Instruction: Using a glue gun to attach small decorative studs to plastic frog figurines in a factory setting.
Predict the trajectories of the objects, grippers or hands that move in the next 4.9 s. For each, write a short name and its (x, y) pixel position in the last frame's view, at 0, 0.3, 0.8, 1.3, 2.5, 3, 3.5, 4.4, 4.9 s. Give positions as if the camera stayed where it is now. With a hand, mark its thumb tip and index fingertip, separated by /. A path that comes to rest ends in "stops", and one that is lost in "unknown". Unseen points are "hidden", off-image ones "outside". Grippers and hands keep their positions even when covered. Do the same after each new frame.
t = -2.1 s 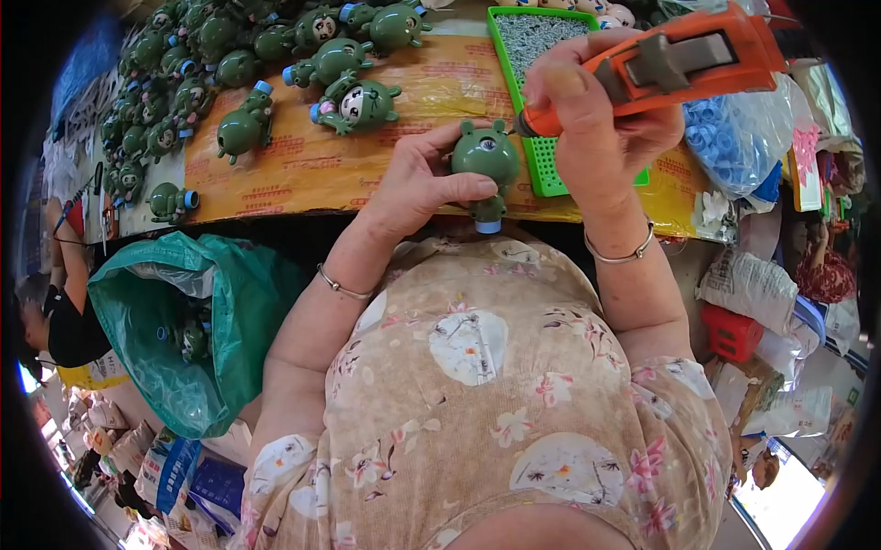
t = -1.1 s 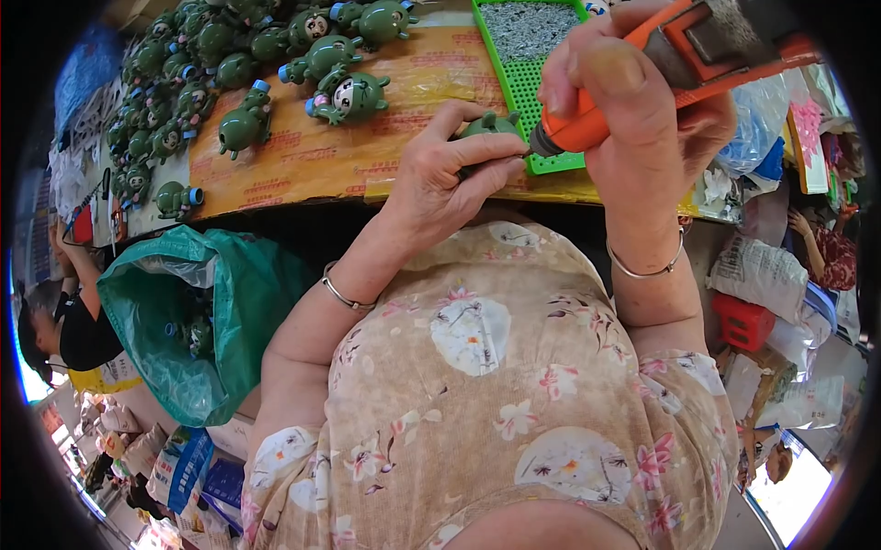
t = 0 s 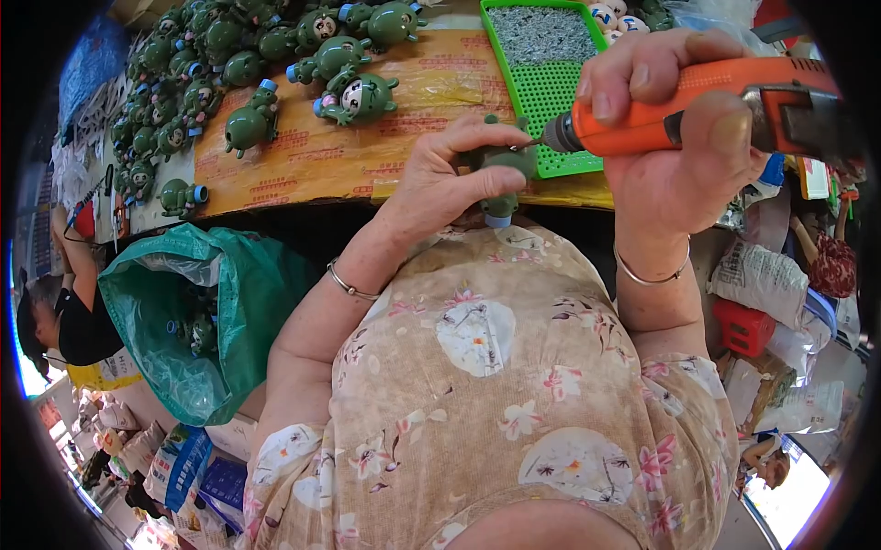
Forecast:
orange electric screwdriver: (709, 104) (711, 80) (681, 62) (672, 72) (703, 95) (688, 63) (685, 62) (688, 64) (700, 59)
left hand: (514, 172)/(525, 145) (509, 171)/(496, 114) (512, 180)/(507, 130) (501, 175)/(500, 135) (501, 180)/(496, 119) (507, 186)/(516, 123) (508, 187)/(516, 121) (512, 187)/(515, 124) (515, 186)/(523, 116)
right hand: (760, 155)/(687, 36) (664, 70)/(649, 34) (596, 43)/(605, 26) (590, 58)/(603, 37) (682, 115)/(637, 39) (593, 43)/(623, 5) (590, 37)/(639, 0) (606, 33)/(652, 3) (655, 7)/(664, 2)

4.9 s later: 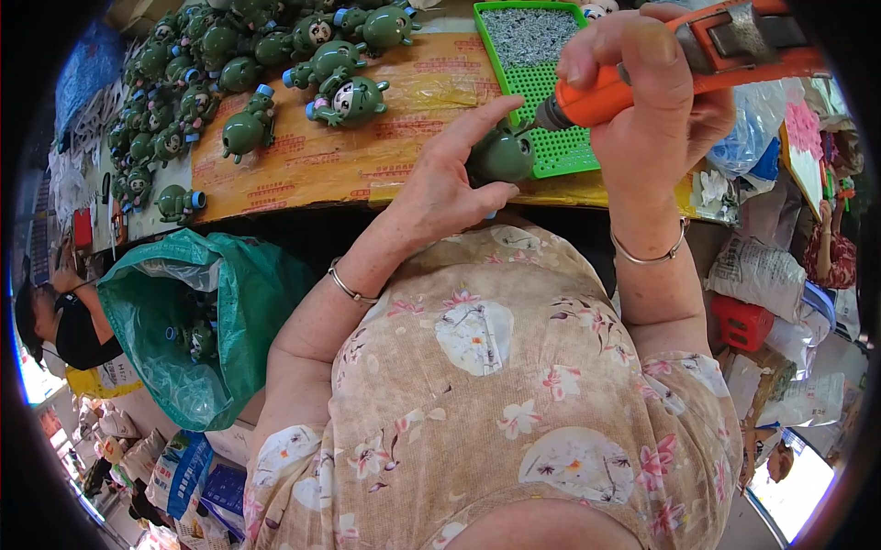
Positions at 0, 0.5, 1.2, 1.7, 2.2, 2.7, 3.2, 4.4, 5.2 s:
orange electric screwdriver: (688, 55) (700, 64) (697, 74) (690, 75) (698, 85) (693, 85) (704, 85) (664, 71) (695, 97)
green figurine with blue cap: (501, 158) (500, 162) (498, 178) (497, 177) (495, 177) (497, 176) (500, 164) (500, 168) (473, 129)
left hand: (510, 187)/(517, 116) (514, 188)/(524, 127) (518, 163)/(526, 143) (518, 166)/(526, 147) (518, 169)/(524, 150) (519, 171)/(523, 150) (524, 191)/(514, 132) (519, 195)/(513, 162) (489, 153)/(478, 109)
right hand: (642, 5)/(653, 0) (697, 9)/outside (739, 78)/(665, 24) (726, 72)/(655, 30) (733, 93)/(666, 33) (709, 88)/(656, 35) (705, 80)/(659, 39) (580, 66)/(593, 42) (649, 86)/(662, 70)

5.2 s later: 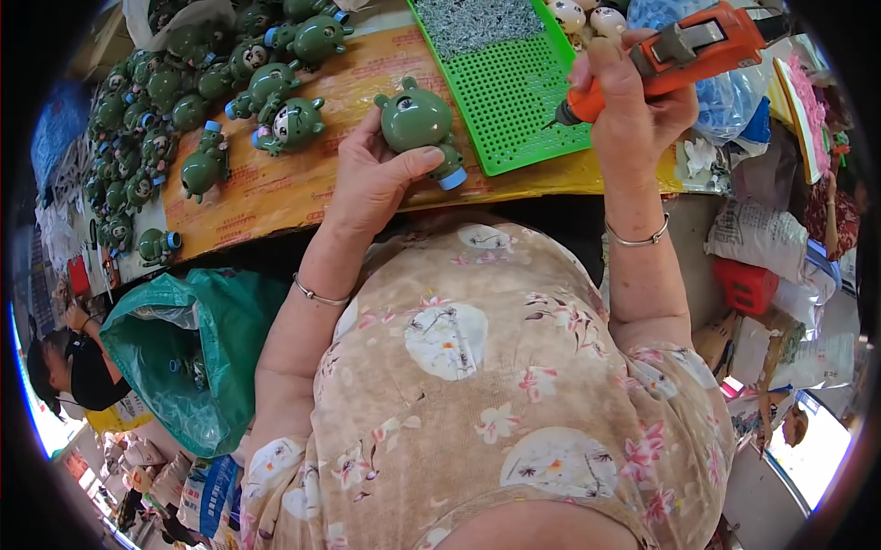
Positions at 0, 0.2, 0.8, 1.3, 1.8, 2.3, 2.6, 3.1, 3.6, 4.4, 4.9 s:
orange electric screwdriver: (663, 60) (660, 62) (663, 58) (654, 76) (617, 64) (631, 67) (668, 50) (663, 57) (624, 100) (577, 70) (641, 104)
green figurine with blue cap: (420, 129) (422, 130) (418, 127) (424, 124) (426, 126) (423, 125) (420, 121) (419, 122) (426, 121) (432, 121) (377, 176)
left hand: (439, 153)/(424, 106) (440, 156)/(425, 108) (436, 148)/(421, 100) (439, 144)/(425, 92) (439, 146)/(426, 96) (434, 141)/(422, 98) (431, 137)/(418, 89) (422, 133)/(421, 94) (443, 137)/(427, 96) (451, 138)/(435, 100) (399, 204)/(379, 155)
right hand: (606, 55)/(621, 34) (605, 58)/(618, 37) (602, 49)/(610, 42) (573, 95)/(583, 33) (519, 83)/(531, 33) (523, 60)/(535, 33) (615, 30)/(627, 30) (607, 43)/(609, 38) (559, 139)/(558, 42) (459, 89)/(476, 54) (606, 112)/(595, 57)

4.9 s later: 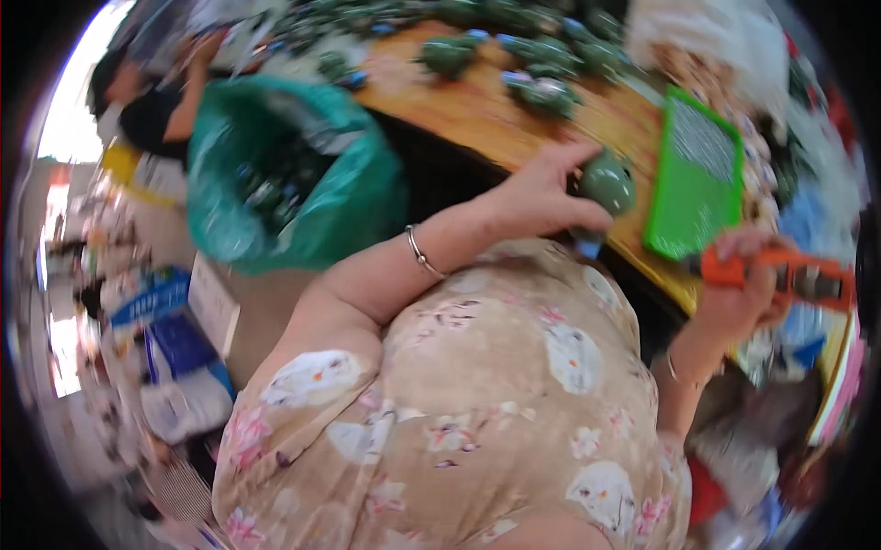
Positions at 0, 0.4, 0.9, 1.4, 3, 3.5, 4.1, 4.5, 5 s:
orange electric screwdriver: (778, 275) (756, 246) (770, 311) (806, 258) (803, 230) (798, 229) (799, 225) (792, 226) (794, 265)
green figurine with blue cap: (603, 190) (250, 136) hidden hidden hidden hidden hidden hidden hidden
green figurine with blue cap: (542, 96) (542, 96) (554, 91) (594, 126) (638, 220) (636, 219) (636, 220) (634, 222) (637, 208)
left hand: (605, 220)/(610, 178) (267, 151)/(219, 100) (547, 108)/(571, 79) (599, 118)/(603, 95) (641, 243)/(653, 211) (638, 244)/(651, 209) (639, 244)/(652, 210) (635, 243)/(650, 214) (638, 230)/(650, 187)
right hand: (762, 265)/(771, 233) (739, 236)/(748, 210) (750, 302)/(763, 270) (785, 229)/(788, 224) (782, 217)/(779, 189) (766, 191)/(765, 188) (767, 185)/(772, 177) (753, 189)/(764, 177) (766, 238)/(777, 230)

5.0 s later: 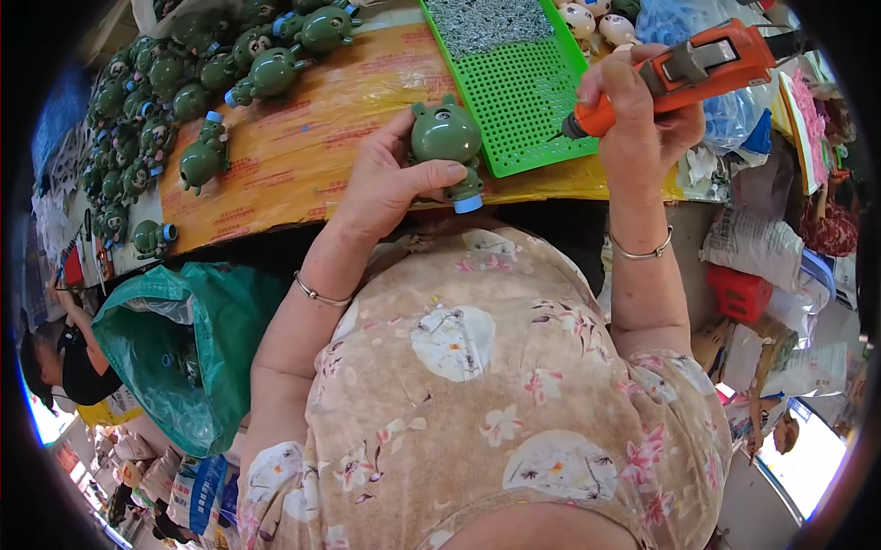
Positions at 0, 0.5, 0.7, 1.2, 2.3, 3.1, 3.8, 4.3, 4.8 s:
orange electric screwdriver: (674, 77) (674, 78) (707, 85) (593, 1) (672, 32) (668, 37) (658, 75) (645, 80) (669, 68)
green figurine with blue cap: (447, 146) (447, 146) (452, 147) (457, 152) (434, 126) stops
left hand: (462, 169)/(452, 109) (461, 167)/(450, 109) (466, 173)/(458, 117) (479, 179)/(468, 136) (453, 151)/(440, 97) (454, 150)/(438, 95) (452, 143)/(440, 95) stops
right hand: (614, 70)/(624, 51) (618, 73)/(626, 56) (661, 72)/(651, 42) outside (616, 14)/(619, 16) (653, 52)/(658, 44) (591, 97)/(587, 27) (549, 76)/(559, 45) (616, 57)/(623, 47)

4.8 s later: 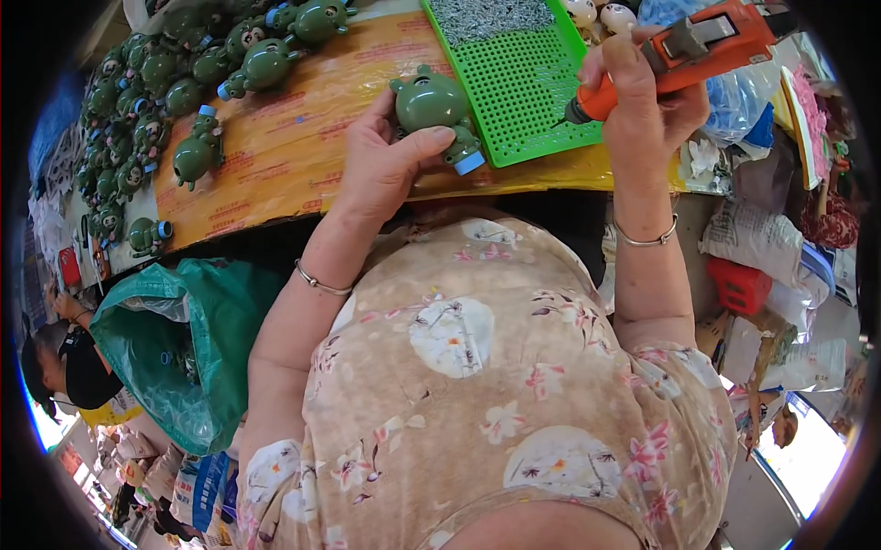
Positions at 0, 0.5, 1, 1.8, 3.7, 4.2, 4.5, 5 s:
orange electric screwdriver: (674, 58) (689, 70) (643, 71) (620, 77) (684, 81) (697, 83) (701, 68) (633, 12)
green figurine with blue cap: (260, 67) (260, 67) (260, 67) (260, 67) (425, 150) (444, 144) (451, 149) (457, 149)
left hand: (450, 131)/(437, 83) (448, 127)/(435, 83) (457, 129)/(445, 93) (451, 132)/(439, 98) (448, 175)/(425, 105) (456, 156)/(442, 103) (462, 168)/(451, 107) (470, 170)/(461, 112)
right hand: (620, 45)/(627, 35) (643, 54)/(641, 39) (604, 131)/(565, 17) (524, 108)/(533, 45) (627, 72)/(635, 56) (646, 68)/(648, 47) (663, 82)/(635, 10) (496, 25)/outside

